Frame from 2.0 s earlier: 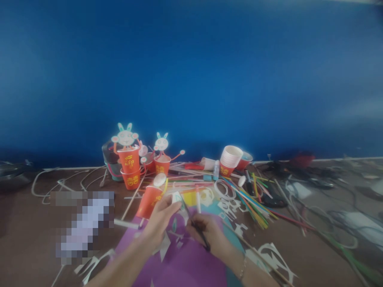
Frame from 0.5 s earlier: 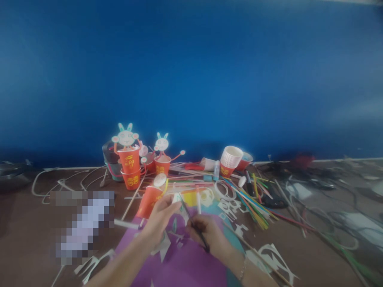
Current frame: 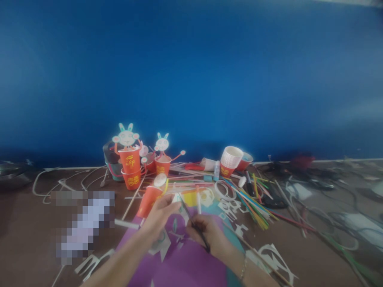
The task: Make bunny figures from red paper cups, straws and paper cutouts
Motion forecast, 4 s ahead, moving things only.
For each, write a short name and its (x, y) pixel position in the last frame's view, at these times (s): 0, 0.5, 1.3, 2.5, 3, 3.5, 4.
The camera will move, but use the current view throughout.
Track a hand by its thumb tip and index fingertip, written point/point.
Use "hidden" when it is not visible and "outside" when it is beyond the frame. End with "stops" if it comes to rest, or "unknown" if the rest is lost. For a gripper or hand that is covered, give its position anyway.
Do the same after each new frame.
left hand: (184, 203)/(184, 205) (183, 203)/(181, 207) (182, 202)/(182, 204) (183, 203)/(183, 207) (183, 205)/(179, 208) (181, 207)/(177, 210) (184, 204)/(179, 205)

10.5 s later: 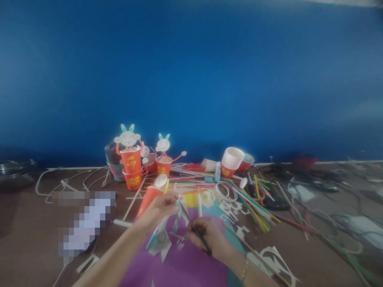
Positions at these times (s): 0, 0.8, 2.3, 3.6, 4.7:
black-handled scissors: (193, 226) (196, 224) (200, 219) (197, 221) (196, 221)
small white and teal paper cutout: (179, 203) (180, 205) (186, 218) (184, 216) (186, 211)
left hand: (181, 208)/(173, 211) (182, 212)/(175, 211) (188, 225)/(189, 222) (180, 216)/(177, 219) (186, 209)/(180, 216)
right hand: (185, 233)/(187, 236) (186, 229)/(188, 231) (190, 219)/(195, 226) (195, 226)/(200, 221) (185, 230)/(188, 224)

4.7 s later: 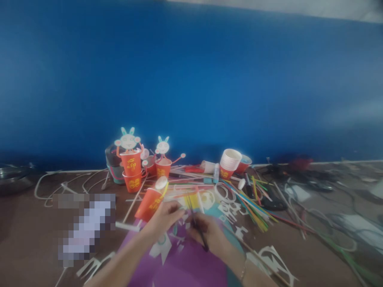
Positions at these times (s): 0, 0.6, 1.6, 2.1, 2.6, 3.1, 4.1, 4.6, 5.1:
small white and teal paper cutout: (186, 213) (186, 221) (183, 204) (183, 204) (183, 203) (183, 203) (177, 202) (182, 205) (190, 213)
left hand: (185, 211)/(180, 218) (191, 226)/(184, 229) (189, 210)/(183, 217) (188, 211)/(184, 217) (188, 211)/(183, 216) (188, 209)/(184, 216) (178, 205)/(176, 213) (183, 208)/(182, 219) (187, 214)/(189, 217)
right hand: (185, 231)/(188, 226) (190, 220)/(198, 225) (184, 230)/(189, 231) (185, 228)/(191, 233) (184, 228)/(193, 233) (184, 229)/(191, 234) (196, 229)/(199, 227) (195, 218)/(192, 215) (198, 220)/(197, 223)

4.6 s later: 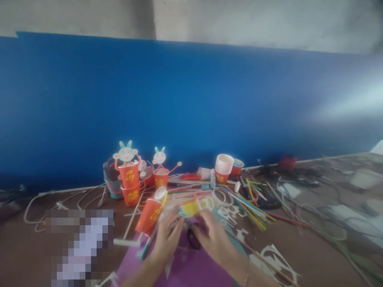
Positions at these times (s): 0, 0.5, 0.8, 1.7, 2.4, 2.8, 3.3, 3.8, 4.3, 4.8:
small white and teal paper cutout: (182, 214) (190, 221) (191, 223) (176, 212) (181, 211) (181, 211) (177, 208) stops
glue stick: (212, 179) (212, 179) (212, 179) (212, 179) (213, 177) (212, 175) (196, 211) (187, 215) stops
left hand: (183, 217)/(183, 229) (188, 223)/(190, 226) (188, 225)/(191, 229) (181, 216)/(180, 221) (181, 214)/(180, 218) (180, 213)/(179, 217) (175, 209)/(174, 213) (175, 210)/(175, 214) stops
right hand: (197, 226)/(193, 224) (200, 227)/(198, 231) (199, 221)/(197, 225) (208, 224)/(198, 219) (213, 176)/(217, 183) (210, 180)/(213, 181) (196, 219)/(191, 215) (189, 221)/(188, 216) (189, 224)/(185, 215) (188, 226)/(185, 217)

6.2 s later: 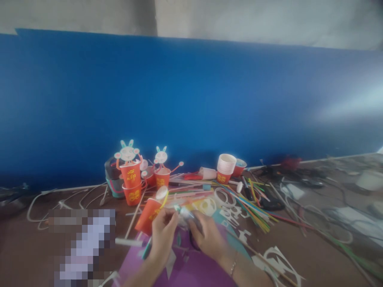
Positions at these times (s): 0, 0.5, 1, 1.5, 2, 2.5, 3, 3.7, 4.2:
right hand: (190, 220)/(186, 219) (190, 220)/(187, 222) (190, 221)/(187, 221) (191, 219)/(191, 213) (190, 221)/(186, 210) stops

